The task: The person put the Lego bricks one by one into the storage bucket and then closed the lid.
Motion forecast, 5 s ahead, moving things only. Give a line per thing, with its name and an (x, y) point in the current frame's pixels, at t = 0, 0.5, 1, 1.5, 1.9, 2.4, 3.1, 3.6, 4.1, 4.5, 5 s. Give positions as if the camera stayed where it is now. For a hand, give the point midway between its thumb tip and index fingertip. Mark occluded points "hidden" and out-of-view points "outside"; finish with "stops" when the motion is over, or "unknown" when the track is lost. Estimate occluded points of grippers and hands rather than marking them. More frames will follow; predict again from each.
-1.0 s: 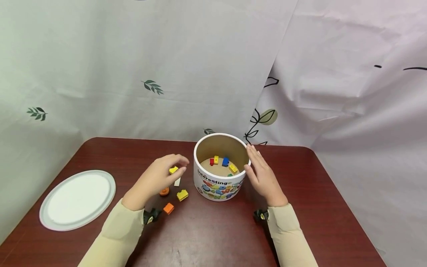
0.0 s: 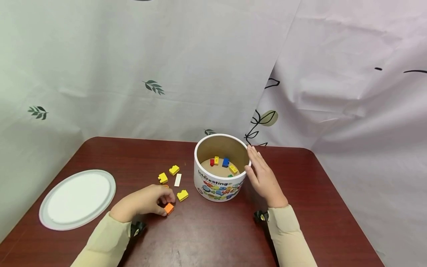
orange square brick: (169, 208) (169, 209) (171, 209) (173, 203) (176, 192) (179, 180) (191, 159) (209, 152) (219, 155) (211, 170) (211, 170)
left hand: (165, 214) (164, 213) (165, 213) (168, 206) (171, 195) (175, 182) (188, 163) (205, 154) (217, 158) (219, 154) (204, 151)

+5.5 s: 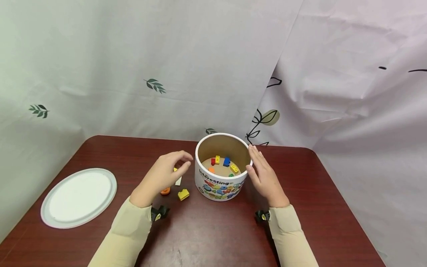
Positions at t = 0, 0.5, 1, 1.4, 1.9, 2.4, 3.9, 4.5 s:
yellow brick: (183, 194) (183, 194) (185, 193) (185, 194) (185, 192) (187, 186) (204, 155) (219, 151)
left hand: (187, 164) (183, 183) (184, 196) (183, 198) (183, 195) (184, 188) (200, 154) (217, 150)

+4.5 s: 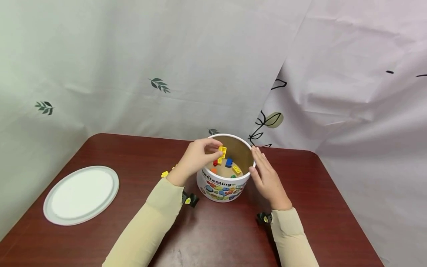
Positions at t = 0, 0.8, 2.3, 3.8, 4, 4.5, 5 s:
yellow brick: (165, 174) hidden (166, 175) (172, 166) (175, 164) (181, 160) (188, 156)
left hand: (219, 151) (206, 143) (163, 178) (168, 169) (170, 167) (175, 161) (182, 157)

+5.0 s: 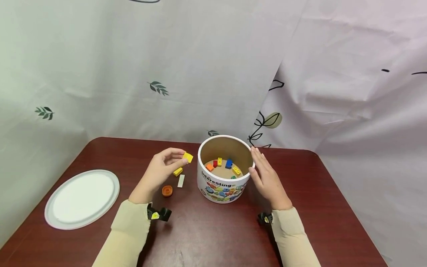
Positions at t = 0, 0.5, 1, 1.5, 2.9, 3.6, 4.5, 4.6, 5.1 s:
yellow brick: (187, 157) (206, 152) (220, 148) (219, 152) hidden hidden hidden hidden hidden
orange round piece: (167, 191) (167, 191) (167, 191) (167, 191) (167, 191) (168, 190) (168, 189) (169, 189) (175, 182)
left hand: (182, 158) (201, 153) (216, 150) (216, 151) (170, 172) (169, 193) (166, 194) (167, 193) (173, 185)

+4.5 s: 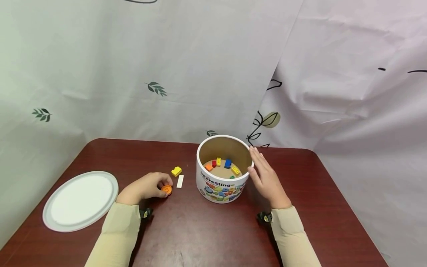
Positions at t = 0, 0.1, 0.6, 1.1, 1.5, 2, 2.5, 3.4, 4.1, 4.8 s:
orange round piece: (167, 190) (167, 189) (174, 182) (180, 172) (186, 169) (193, 162) (210, 153) (218, 171) stops
left hand: (165, 194) (166, 194) (172, 186) (179, 175) (184, 172) (192, 166) (209, 156) (215, 148) (182, 150) (171, 164)

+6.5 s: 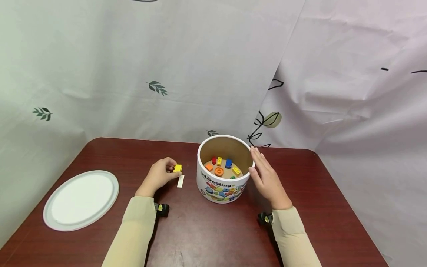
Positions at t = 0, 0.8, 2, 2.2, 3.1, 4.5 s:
yellow brick: (177, 168) (185, 159) (213, 153) (218, 153) (228, 175) (228, 175)
left hand: (174, 171) (182, 163) (211, 156) (216, 157) (215, 147) (176, 181)

